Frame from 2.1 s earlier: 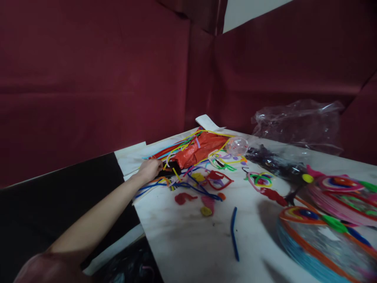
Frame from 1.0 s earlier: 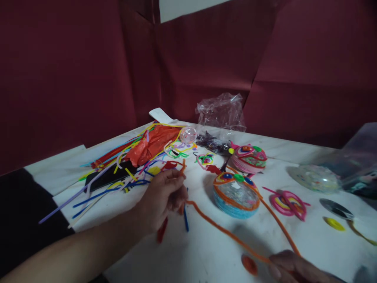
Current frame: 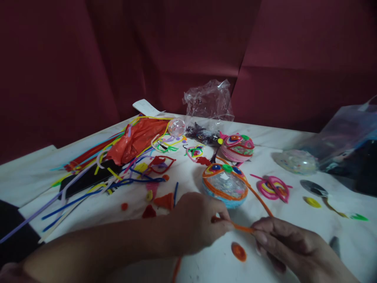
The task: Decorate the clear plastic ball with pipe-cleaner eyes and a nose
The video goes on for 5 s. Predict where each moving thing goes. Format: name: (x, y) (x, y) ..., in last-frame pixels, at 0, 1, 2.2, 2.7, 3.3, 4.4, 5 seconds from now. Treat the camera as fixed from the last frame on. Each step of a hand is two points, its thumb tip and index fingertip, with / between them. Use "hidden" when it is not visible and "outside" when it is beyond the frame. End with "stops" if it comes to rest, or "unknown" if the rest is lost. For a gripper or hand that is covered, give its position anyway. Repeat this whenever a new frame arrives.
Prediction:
clear plastic ball with blue and orange pipe-cleaner trim: (224, 185) (230, 184) stops
long bent orange pipe cleaner: (236, 226) (230, 196) (230, 195) (237, 197) (238, 193) (236, 197) (236, 196)
left hand: (232, 224)/(230, 230) (231, 199)/(222, 189) (234, 195)/(233, 170) (230, 195)/(228, 168) (227, 192)/(226, 167) (228, 195)/(231, 168) (229, 195)/(229, 168)
right hand: (252, 226)/(250, 240) (239, 197)/(247, 211) (241, 196)/(246, 209) (253, 190)/(257, 199) (249, 197)/(244, 189) (241, 192)/(244, 192) (242, 195)/(244, 192)

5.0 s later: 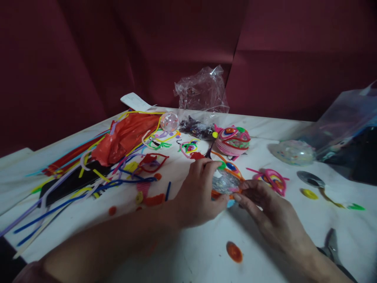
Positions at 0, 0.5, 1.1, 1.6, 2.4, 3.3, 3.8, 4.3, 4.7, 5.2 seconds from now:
clear plastic ball with blue and orange pipe-cleaner trim: (226, 183) (226, 183) (224, 181) (223, 179) (230, 175) (229, 204) (232, 204) stops
long bent orange pipe cleaner: (230, 196) (230, 195) (220, 194) (213, 183) (197, 136) (170, 183) (180, 178) (197, 171) (192, 167) (184, 175)
left hand: (223, 194)/(223, 166) (225, 196)/(223, 165) (220, 205)/(224, 165) (223, 193)/(217, 147) (220, 163)/(223, 148) (228, 229)/(205, 168) (228, 227)/(218, 171) (219, 200)/(216, 196) (229, 202)/(226, 176) (234, 214)/(230, 185)
right hand: (236, 195)/(239, 190) (236, 194)/(238, 189) (235, 193)/(236, 194) (229, 189)/(238, 162) (233, 177)/(240, 173) (240, 226)/(245, 198) (233, 222)/(247, 190) (234, 214)/(245, 191) stops

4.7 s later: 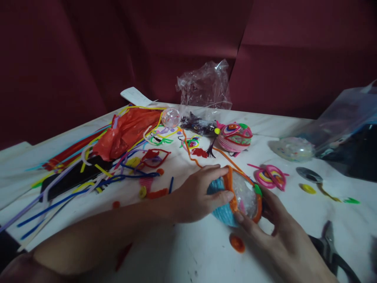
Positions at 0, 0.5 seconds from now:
long bent orange pipe cleaner: (196, 162) (188, 170)
left hand: (234, 195)/(231, 171) (239, 206)/(235, 179)

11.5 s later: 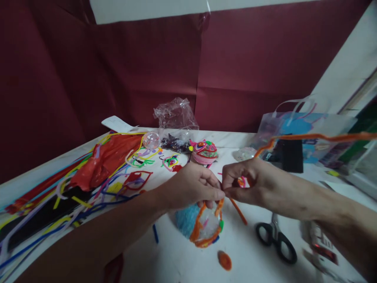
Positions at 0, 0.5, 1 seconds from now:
clear plastic ball with blue and orange pipe-cleaner trim: (199, 223) (203, 225) (210, 221)
long bent orange pipe cleaner: (271, 143) (261, 131) (204, 140)
left hand: (227, 196)/(223, 198) (232, 208)/(229, 209) (231, 180)/(226, 187)
right hand: (226, 193)/(228, 199) (234, 196)/(238, 202) unknown

